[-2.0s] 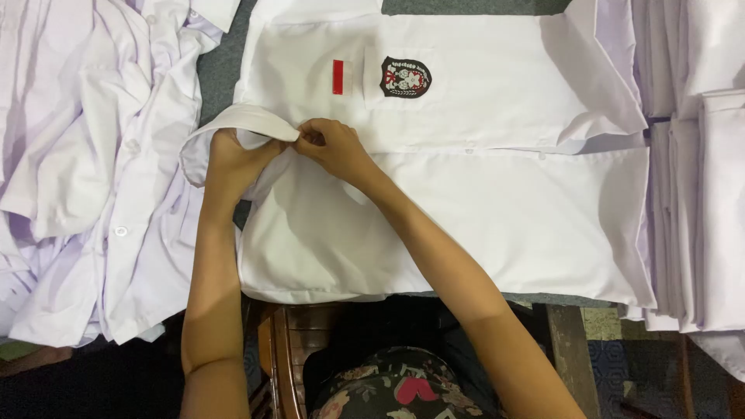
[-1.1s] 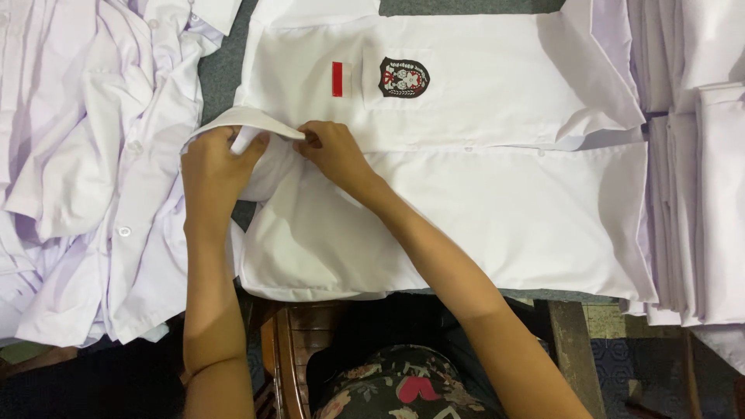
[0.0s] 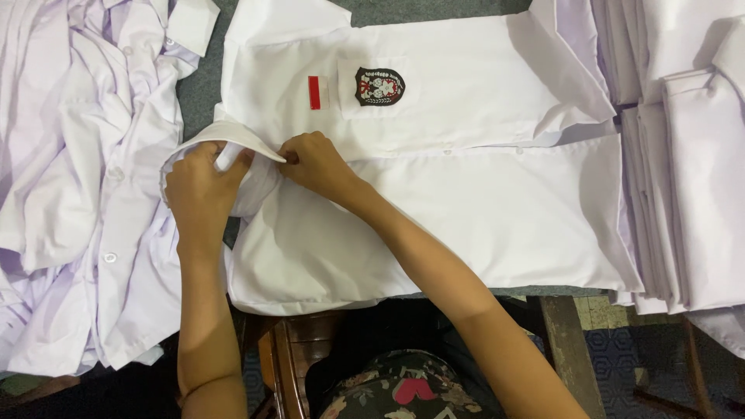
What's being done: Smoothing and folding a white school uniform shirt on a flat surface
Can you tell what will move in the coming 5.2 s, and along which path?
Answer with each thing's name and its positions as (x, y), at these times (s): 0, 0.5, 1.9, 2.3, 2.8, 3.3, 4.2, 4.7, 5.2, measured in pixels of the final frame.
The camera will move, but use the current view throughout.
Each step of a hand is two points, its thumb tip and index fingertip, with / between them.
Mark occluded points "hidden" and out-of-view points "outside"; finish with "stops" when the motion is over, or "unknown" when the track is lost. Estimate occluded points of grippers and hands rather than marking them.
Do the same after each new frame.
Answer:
left hand: (248, 152)/(226, 160) (252, 152)/(230, 158) (246, 147)/(227, 153) (240, 143)/(222, 150) (214, 167)/(200, 158) (236, 169)/(228, 154) (252, 179)/(260, 156) (249, 183)/(261, 156) (339, 175)/(328, 161)
right hand: (286, 164)/(288, 168) (277, 165)/(283, 161) (282, 154)/(282, 152) (277, 150)/(279, 149) (278, 163)/(266, 155) (276, 170)/(262, 162) (409, 158)/(398, 131) (541, 142)/(524, 127) (384, 163)/(388, 147)

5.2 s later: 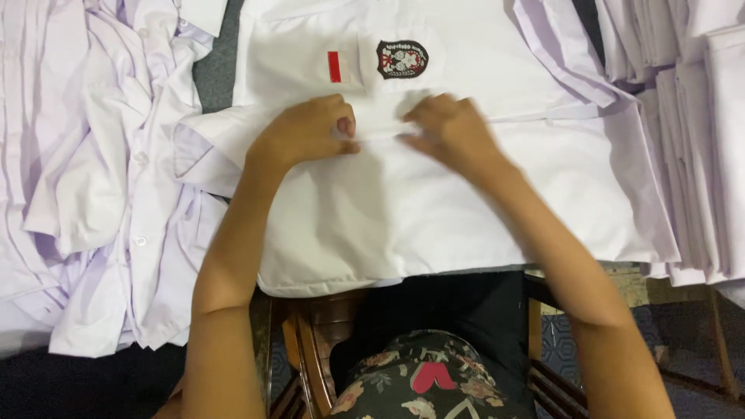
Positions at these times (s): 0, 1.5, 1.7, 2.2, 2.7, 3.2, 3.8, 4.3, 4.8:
white school uniform shirt with badge: (419, 134) (415, 124) stops
left hand: (358, 151)/(346, 136) (343, 120)/(342, 126) (344, 117)/(343, 125) (347, 123)/(345, 129) (348, 127)/(344, 130) (344, 129)/(339, 126) (344, 137)/(345, 136) (343, 137)/(339, 135) (341, 131)/(339, 127)
right hand: (402, 137)/(407, 120) (353, 137)/(350, 133) (349, 143)/(351, 138) (353, 134)/(353, 130) (354, 132)/(352, 130) (350, 126)/(356, 105) (363, 123)/(355, 125) (354, 121)/(359, 133) (386, 131)/(356, 127)

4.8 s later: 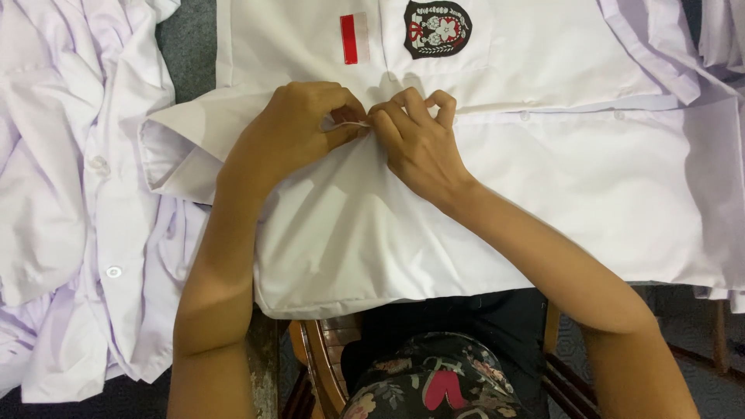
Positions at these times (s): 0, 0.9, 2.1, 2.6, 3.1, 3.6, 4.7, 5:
left hand: (361, 127)/(358, 121) (332, 90)/(311, 47) (350, 150)/(341, 129) (279, 147)/(286, 137) (275, 128)/(294, 103) (409, 141)/(413, 122) (450, 104)/(448, 107) (448, 97)/(445, 107)
right hand: (419, 127)/(381, 123) (613, 119)/(607, 81) (665, 95)/(664, 67) (714, 77)/(703, 69) outside/(729, 107) (562, 136)/(561, 136) (480, 113)/(495, 117) (454, 127)/(464, 115)

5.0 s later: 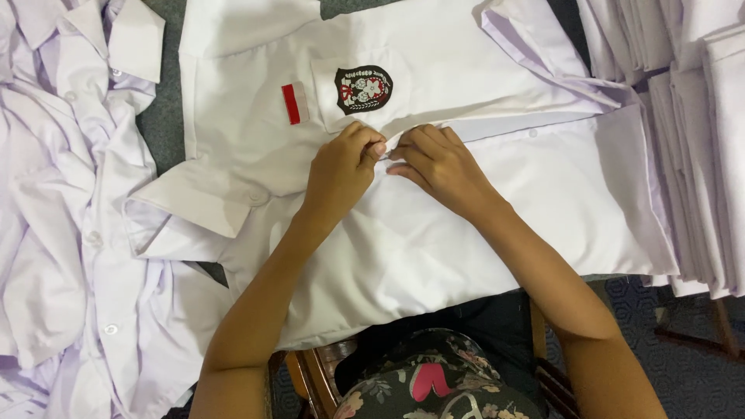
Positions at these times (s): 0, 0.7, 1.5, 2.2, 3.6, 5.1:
left hand: (382, 142)/(382, 150) (383, 145)/(385, 152) (384, 162)/(386, 149) (380, 160)/(379, 160) (382, 162)/(380, 156) (434, 171)/(441, 148)
right hand: (390, 167)/(398, 155) (392, 163)/(395, 160) (395, 155)/(399, 155) (395, 155)/(398, 149) (393, 150)/(399, 155) (483, 155)/(486, 151)

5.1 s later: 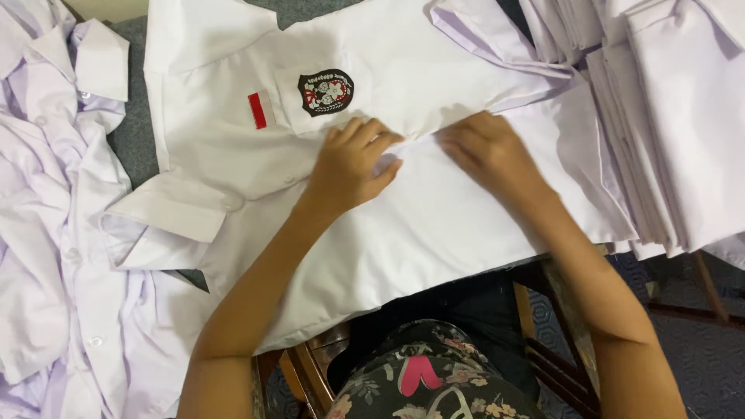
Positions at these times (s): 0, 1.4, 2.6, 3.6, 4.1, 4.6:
left hand: (397, 163)/(400, 140) (413, 126)/(412, 130) (414, 137)/(412, 127) stops
right hand: (440, 143)/(443, 139) (417, 144)/(420, 136) (418, 134)/(426, 132) stops

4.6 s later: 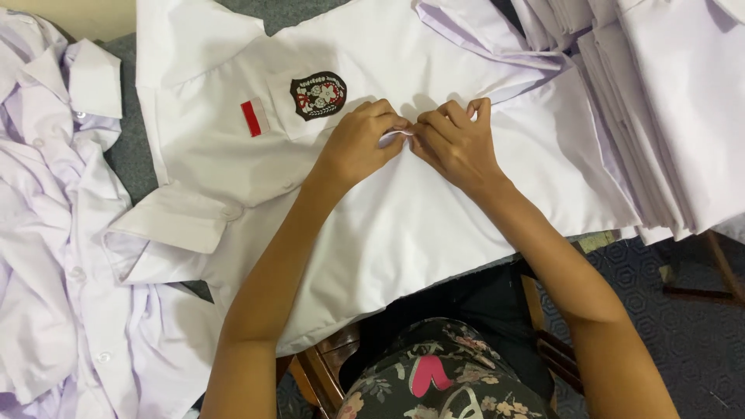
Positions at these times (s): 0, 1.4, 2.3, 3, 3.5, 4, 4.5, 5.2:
white school uniform shirt with badge: (365, 158) (363, 163) (338, 181) (337, 182) (331, 183) (334, 180) (335, 184) (336, 187)
left hand: (404, 138)/(405, 128) (159, 177)/(126, 190) (413, 190)/(422, 171) (428, 150)/(438, 136) (432, 52)/(423, 51) (406, 46)/(406, 42) (385, 33)/(388, 22) (401, 39)/(415, 41)
right hand: (412, 129)/(418, 131) (477, 255)/(460, 248) (481, 144)/(480, 131) (493, 98)/(505, 78) (450, 102)/(455, 106) (410, 46)/(417, 27) (406, 86)/(425, 33) (515, 18)/outside

